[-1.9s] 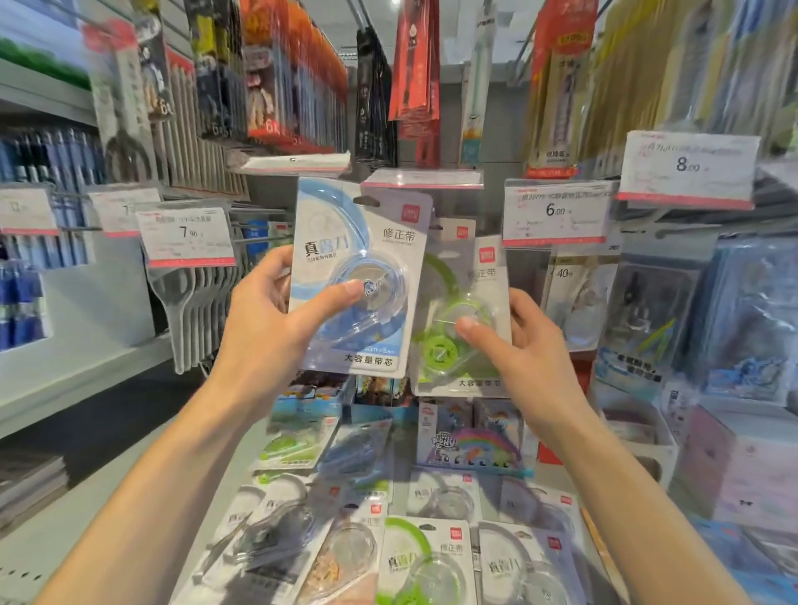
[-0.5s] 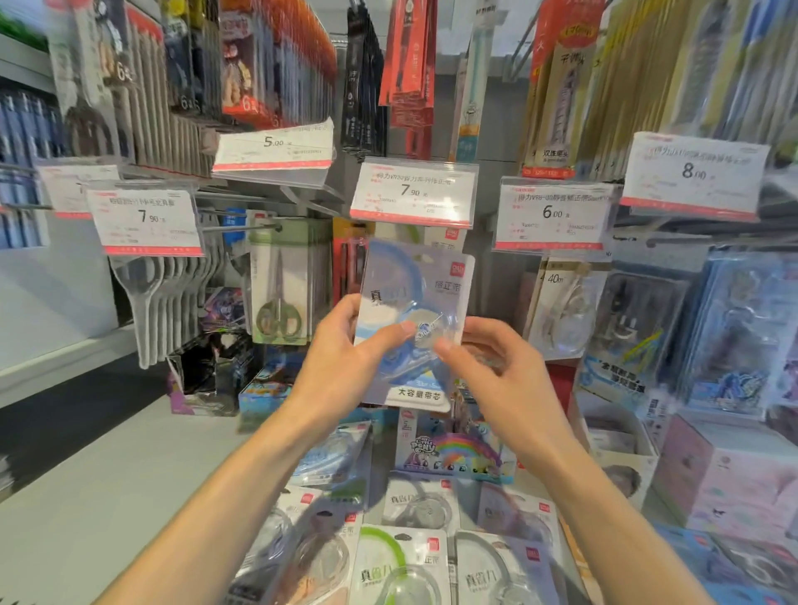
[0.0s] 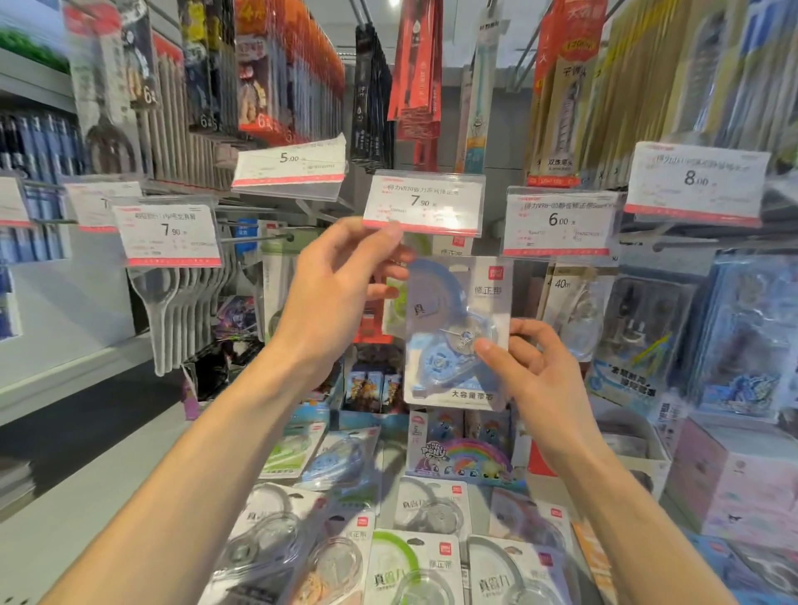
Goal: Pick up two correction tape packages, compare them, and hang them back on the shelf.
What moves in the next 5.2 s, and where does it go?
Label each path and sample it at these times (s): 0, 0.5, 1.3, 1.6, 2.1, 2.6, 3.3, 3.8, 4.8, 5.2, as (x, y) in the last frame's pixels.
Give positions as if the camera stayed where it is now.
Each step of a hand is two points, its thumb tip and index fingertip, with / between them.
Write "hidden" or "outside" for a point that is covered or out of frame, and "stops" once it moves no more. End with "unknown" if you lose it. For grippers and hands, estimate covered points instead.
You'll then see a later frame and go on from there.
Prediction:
blue correction tape package: (458, 332) (436, 286) (425, 291) (426, 289) (430, 291) (433, 276) stops
gray correction tape package: (264, 541) (264, 541) (264, 541) (264, 541) (264, 541) (264, 541) (264, 541) (174, 515) (291, 460) (296, 465)
left hand: (395, 229)/(400, 237) (381, 196)/(398, 216) (398, 281)/(383, 257) (398, 269)/(388, 256) (398, 279)/(393, 271) (339, 404)/(342, 407) (222, 473)/(225, 477) (268, 495)/(257, 500) (299, 452)/(284, 428) (289, 443)/(278, 426)
right hand: (479, 341)/(496, 328) (460, 284)/(485, 271) (448, 301)/(477, 274) (438, 296)/(463, 273) (453, 298)/(466, 289) (488, 435)/(482, 436) (346, 505)/(337, 502) (306, 497)/(326, 487) (355, 453)/(376, 455) (355, 459)/(373, 463)

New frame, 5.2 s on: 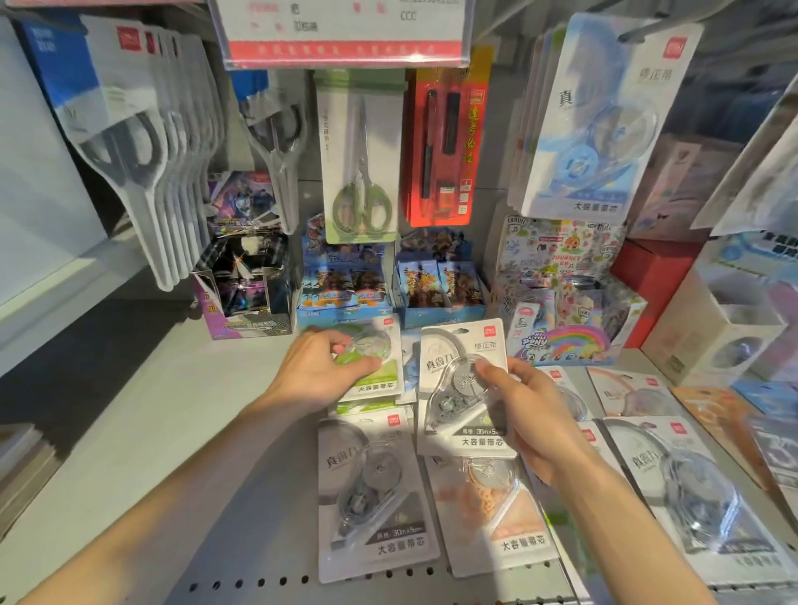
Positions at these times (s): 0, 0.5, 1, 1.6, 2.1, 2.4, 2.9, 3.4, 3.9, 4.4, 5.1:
gray correction tape package: (464, 388) (451, 381) (583, 324) outside outside (762, 114) (658, 131) (733, 120) (733, 120) hidden hidden
green correction tape package: (367, 358) (400, 363) (476, 316) (596, 212) (679, 120) (664, 123) (635, 151) (617, 190) (682, 191) (709, 133) (646, 138)
left hand: (379, 354)/(346, 336) (411, 382)/(380, 331) (515, 332)/(451, 282) (687, 217)/(649, 147) outside (786, 133)/outside (726, 161)/(669, 49) (657, 192)/(635, 135) (772, 63)/(711, 39) outside (621, 99)/(605, 75)
right hand: (475, 363)/(478, 362) (421, 355)/(420, 338) (573, 331)/(552, 288) outside outside (775, 108)/(781, 76) (686, 105)/(645, 125) (742, 185)/(739, 155) (748, 196)/(735, 176) (781, 129)/(777, 97) (688, 134)/(683, 128)

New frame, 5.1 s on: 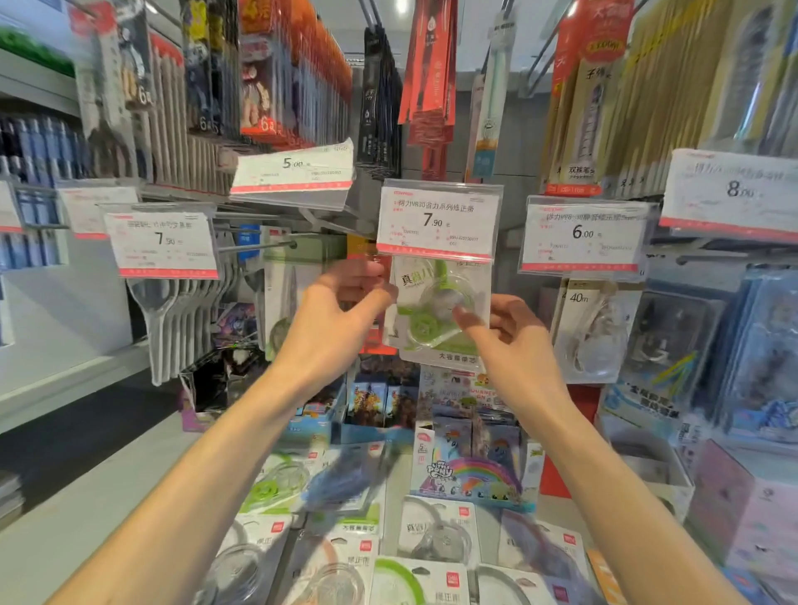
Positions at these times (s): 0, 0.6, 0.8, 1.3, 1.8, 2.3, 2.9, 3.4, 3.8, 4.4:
green correction tape package: (440, 306) (435, 306) (436, 305) (444, 288) stops
blue correction tape package: (342, 475) (342, 475) (342, 475) (342, 475) (342, 475) (342, 475) (347, 472) (280, 435) (204, 425) (173, 425)
green correction tape package: (278, 482) (278, 482) (278, 482) (278, 482) (278, 482) (278, 482) (278, 482) (270, 480) (263, 478) (242, 464)
left hand: (389, 284)/(384, 270) (409, 276)/(397, 259) (413, 280)/(400, 262) (391, 316)/(391, 305) (308, 432)/(317, 434) (253, 467)/(262, 460) (286, 468)/(286, 466) (257, 430)/(273, 432) (181, 413)/(192, 414) (148, 413)/(158, 413)
right hand: (456, 306)/(469, 300) (455, 298)/(467, 281) (452, 284)/(465, 276) (488, 338)/(488, 328) (466, 464)/(458, 468) (366, 485)/(359, 491) (359, 485)/(375, 479) (298, 460)/(306, 452) (254, 465)/(302, 472) (241, 466)/(268, 441)

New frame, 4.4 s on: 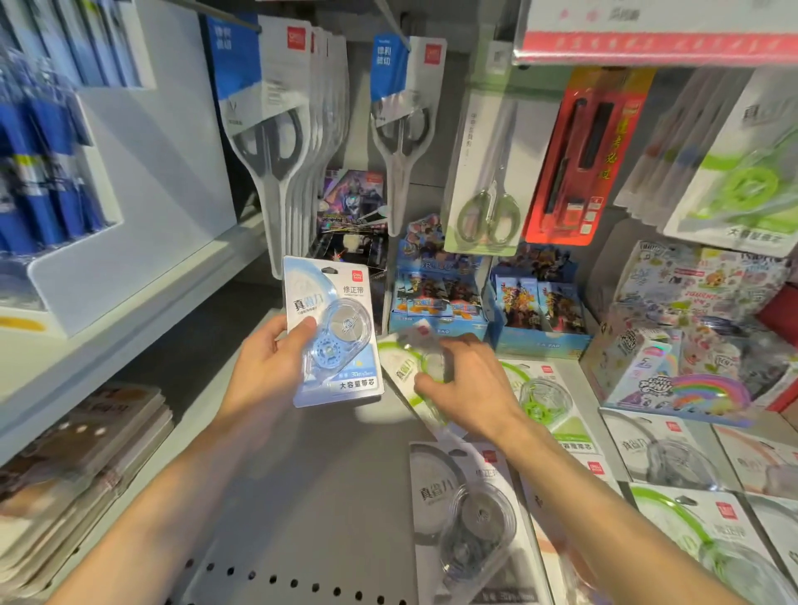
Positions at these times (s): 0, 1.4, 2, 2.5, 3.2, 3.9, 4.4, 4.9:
blue correction tape package: (332, 331) (731, 288) outside outside outside outside outside outside
green correction tape package: (420, 375) outside outside outside outside outside stops
left hand: (310, 319)/(320, 319) (747, 296)/(713, 262) outside outside outside outside unknown
right hand: (420, 378)/(432, 347) outside outside outside outside outside outside outside

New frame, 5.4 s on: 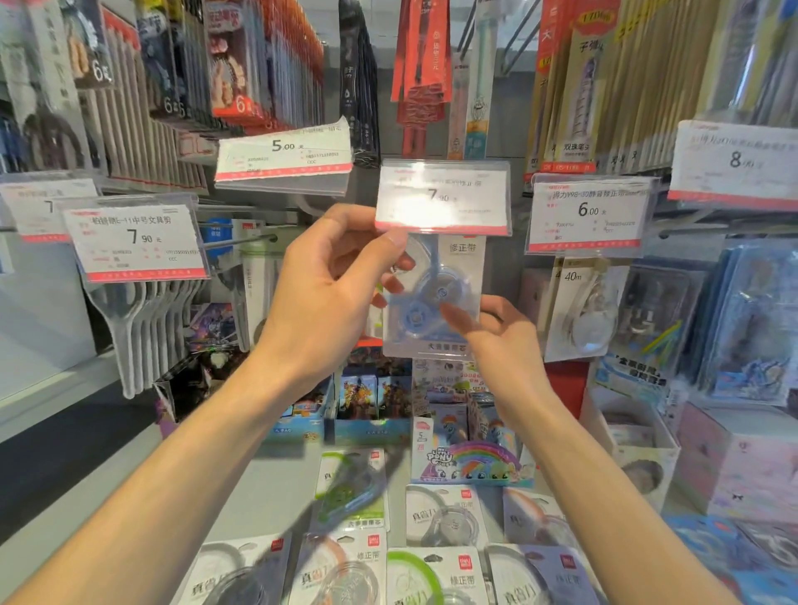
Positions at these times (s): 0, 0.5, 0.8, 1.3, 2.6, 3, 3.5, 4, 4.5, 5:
gray correction tape package: (233, 578) (233, 578) (233, 578) (233, 578) (180, 548) (236, 479) (201, 458) (170, 455) (159, 453) (241, 461)
green correction tape package: (349, 490) (349, 490) (349, 490) (349, 490) (349, 490) (347, 488) (343, 486) (313, 485) (311, 431) (327, 459)
left hand: (399, 235)/(401, 234) (400, 276)/(390, 256) (397, 270)/(389, 259) (345, 327)/(348, 316) (250, 559)/(256, 499) (263, 480)/(251, 435) (235, 457)/(234, 443) (206, 455)/(204, 443) (195, 445)/(190, 433) (298, 468)/(287, 440)
right hand: (440, 303)/(455, 298) (453, 293)/(474, 270) (451, 286)/(466, 279) (479, 346)/(484, 339) (291, 511)/(298, 509) (297, 469)/(307, 457) (337, 465)/(372, 459) (288, 495)/(336, 482) (295, 438)/(338, 403) (327, 454)/(355, 424)

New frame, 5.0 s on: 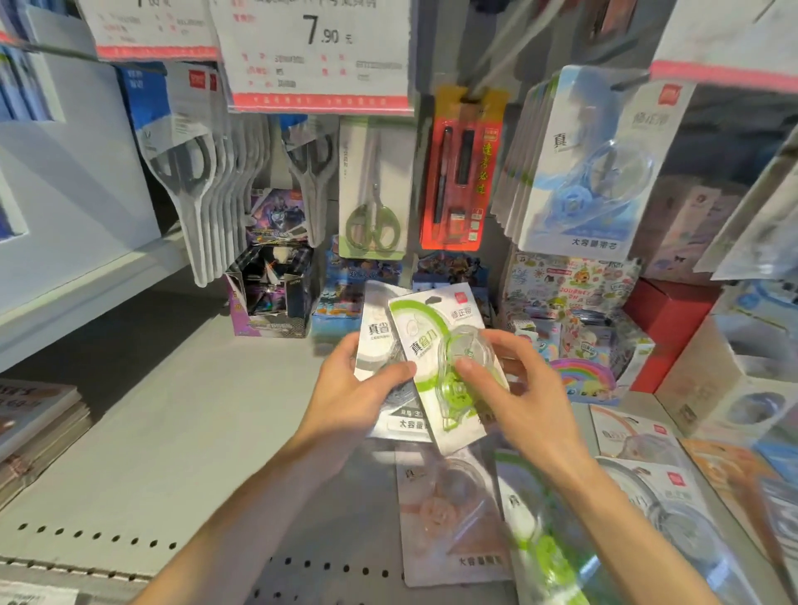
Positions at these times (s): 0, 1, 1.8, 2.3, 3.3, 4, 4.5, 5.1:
gray correction tape package: (388, 362) (724, 208) outside (762, 113) (691, 197) (766, 241) (776, 163) (705, 168)
green correction tape package: (450, 365) (746, 285) (708, 167) (682, 184) (709, 156) (709, 156) (709, 156) hidden
7.90 price tag in clear holder: (736, 37) (736, 37) (736, 37) (736, 37) (736, 37) (759, 8) outside outside
left hand: (411, 372)/(396, 342) (616, 244)/(586, 184) (658, 156)/(614, 75) (645, 162)/(598, 79) (608, 230)/(593, 184) (729, 80)/(716, 74) (782, 20)/outside (743, 37)/(729, 13)
right hand: (461, 361)/(475, 332) (764, 305)/(754, 280) (690, 186)/(723, 155) (692, 175)/(710, 163) (724, 226)/(686, 220) (741, 262)/(718, 235) (750, 174)/(740, 156) (693, 166)/(705, 149)

